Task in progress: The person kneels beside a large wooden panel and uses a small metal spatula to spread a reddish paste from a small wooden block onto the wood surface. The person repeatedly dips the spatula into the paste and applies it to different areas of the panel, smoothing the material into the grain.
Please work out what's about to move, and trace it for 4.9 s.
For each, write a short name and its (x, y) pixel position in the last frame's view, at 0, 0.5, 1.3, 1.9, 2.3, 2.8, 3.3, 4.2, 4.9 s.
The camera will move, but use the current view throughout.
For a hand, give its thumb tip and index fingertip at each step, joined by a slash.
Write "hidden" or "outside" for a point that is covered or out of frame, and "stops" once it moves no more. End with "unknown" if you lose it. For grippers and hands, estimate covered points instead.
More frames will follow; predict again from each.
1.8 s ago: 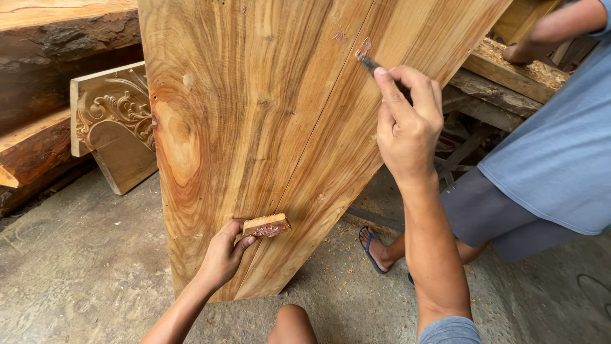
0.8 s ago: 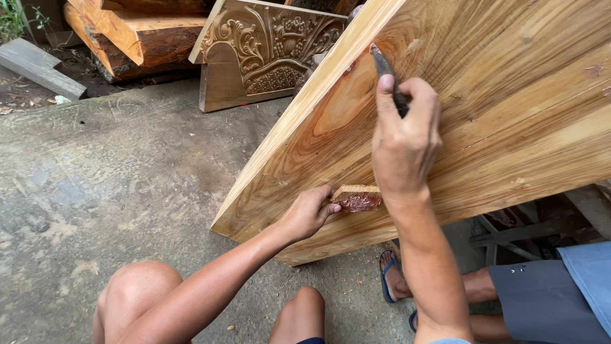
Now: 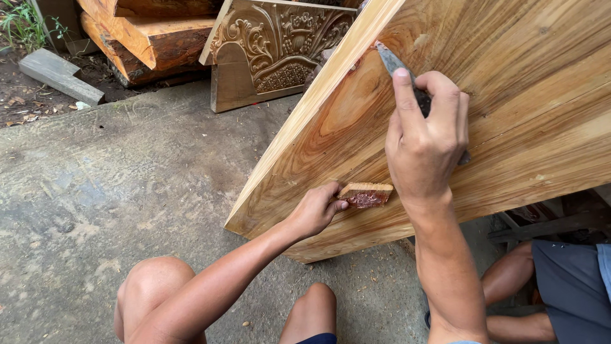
small metal spatula: (409, 81) (406, 81) (391, 78) (408, 136) (464, 246) outside outside hidden hidden
small wooden block with reddish paste: (365, 196) (365, 198) (362, 196) (366, 193) (369, 202) (364, 210) (373, 217) stops
left hand: (347, 205)/(339, 195) (347, 205)/(336, 198) (345, 203)/(339, 194) (349, 201)/(342, 192) (349, 211)/(349, 198) (348, 216)/(347, 206) (359, 228)/(359, 222) (358, 231)/(356, 224) (358, 232)/(355, 226)
right hand: (405, 97)/(398, 73) (400, 95)/(393, 74) (395, 106)/(389, 80) (413, 146)/(418, 129) (460, 254)/(470, 243) outside outside outside outside

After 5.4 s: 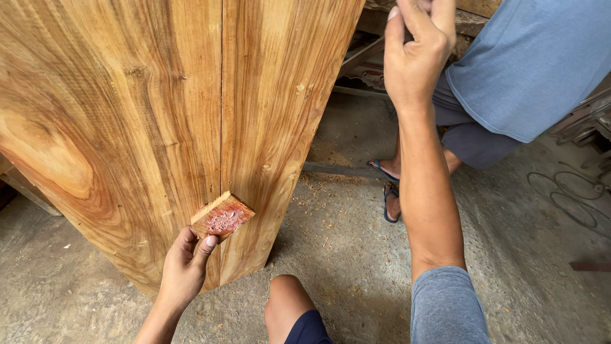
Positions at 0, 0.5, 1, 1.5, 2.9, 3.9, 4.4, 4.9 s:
small metal spatula: hidden hidden hidden (287, 215) (324, 225) (343, 139) (332, 133) (338, 133)
small wooden block with reddish paste: (222, 218) (222, 217) (222, 217) (218, 214) (281, 227) (285, 231) stops
left hand: (214, 237)/(214, 231) (214, 237)/(213, 230) (214, 237)/(212, 230) (208, 239)/(204, 247) (267, 241)/(257, 237) (272, 239)/(265, 232) stops
right hand: (396, 10)/outside (397, 9)/outside (395, 11)/outside (289, 222)/(289, 208) (326, 234)/(327, 220) (345, 152)/(347, 139) (331, 148)/(334, 133) (339, 149)/(343, 133)

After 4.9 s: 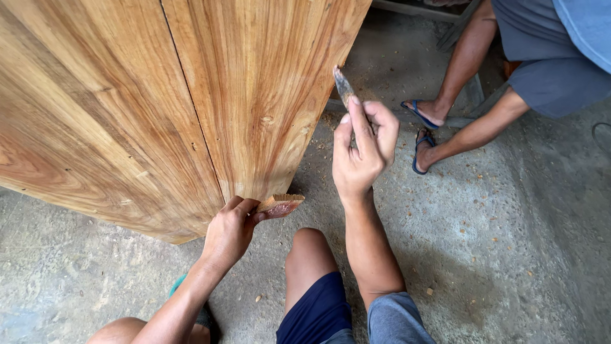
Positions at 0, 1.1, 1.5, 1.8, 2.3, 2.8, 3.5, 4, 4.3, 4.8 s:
small metal spatula: (350, 97) (354, 97) (357, 98) (361, 98) (346, 95) (358, 91) (331, 143) (304, 143) (326, 138) (325, 141)
small wooden block with reddish paste: (280, 206) (276, 201) (274, 199) stops
left hand: (264, 215)/(258, 204) (260, 209)/(253, 201) (258, 208)/(251, 199) (256, 207)/(249, 197) (255, 206)/(246, 195) (253, 204)/(244, 195) stops
right hand: (350, 118)/(356, 99) (356, 113)/(361, 95) (358, 114)/(365, 94) (362, 115)/(369, 96) (343, 113)/(352, 93) (361, 114)/(367, 95) (336, 154)/(336, 141) (307, 154)/(307, 142) (318, 141)/(317, 135) (321, 147)/(318, 141)

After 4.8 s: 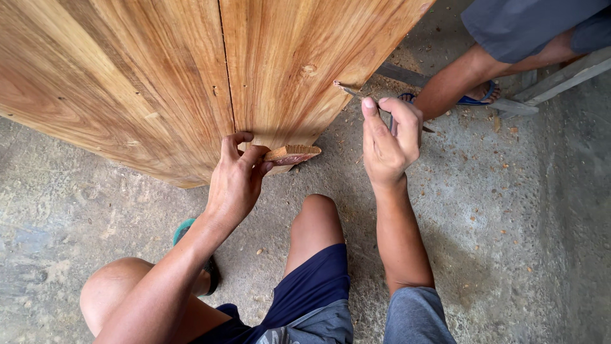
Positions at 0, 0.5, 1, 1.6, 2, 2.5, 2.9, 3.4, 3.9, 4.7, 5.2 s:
small metal spatula: (372, 99) (378, 110) (381, 105) (371, 103) (371, 100) (360, 100) (358, 135) (356, 166) (343, 168) (336, 179) (316, 206)
small wooden block with reddish paste: (292, 156) (292, 156) (294, 156) (295, 156) (296, 158) (304, 154) (304, 159) (295, 167) (290, 176) (259, 192) (265, 186)
left hand: (269, 164)/(265, 151) (270, 165)/(264, 151) (270, 165)/(264, 152) (272, 166)/(266, 152) (272, 167)/(266, 155) (284, 163)/(278, 151) (281, 164)/(277, 154) (275, 173)/(273, 165) (272, 185)/(267, 179) (247, 203)/(242, 201) (249, 198)/(253, 201)
right hand: (365, 107)/(366, 98) (378, 118)/(375, 97) (375, 110)/(374, 95) (368, 109)/(365, 95) (367, 107)/(363, 91) (373, 112)/(367, 96) (385, 111)/(383, 95) (379, 158)/(346, 151) (334, 182)/(333, 176) (331, 175)/(326, 173) (308, 204)/(301, 207)

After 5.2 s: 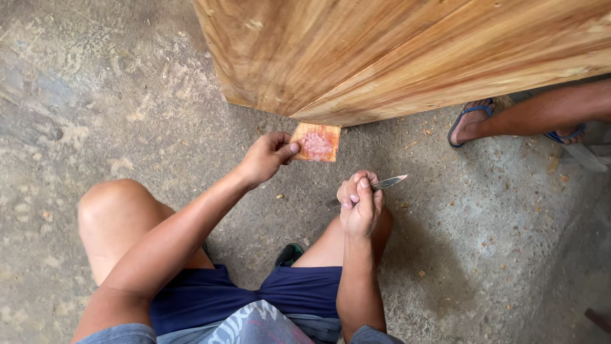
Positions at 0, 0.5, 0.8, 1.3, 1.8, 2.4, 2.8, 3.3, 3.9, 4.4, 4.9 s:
small metal spatula: (373, 187) (356, 156) (359, 157) (339, 152) (330, 154) (360, 142) (258, 22) outside (248, 7) (257, 3) outside
small wooden block with reddish paste: (316, 142) (314, 137) (309, 138) (305, 129) (308, 129) (306, 136) (304, 131) stops
left hand: (297, 148)/(297, 151) (296, 142)/(297, 144) (290, 143)/(290, 143) (289, 143)/(286, 141) (293, 142)/(290, 140) (294, 145)/(284, 137) stops
right hand: (366, 182)/(357, 182) (354, 151)/(342, 162) (358, 147)/(345, 149) (341, 156)/(345, 142) (331, 161)/(330, 148) (355, 152)/(368, 138) (281, 47)/(261, 20) (262, 16)/outside (275, 38)/outside (282, 35)/outside (288, 26)/outside

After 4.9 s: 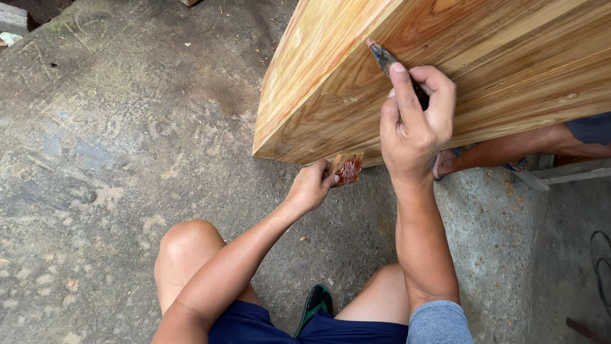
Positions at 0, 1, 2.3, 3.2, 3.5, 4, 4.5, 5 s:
small metal spatula: (397, 70) (400, 78) (400, 74) (428, 85) (444, 81) (447, 84) stops
right hand: (400, 93)/(397, 66) (402, 94)/(398, 70) (401, 96)/(399, 71) (429, 103)/(435, 83) (438, 93)/(447, 77) (446, 96)/(456, 78) (447, 104)/(456, 81) (451, 102)/(458, 79)

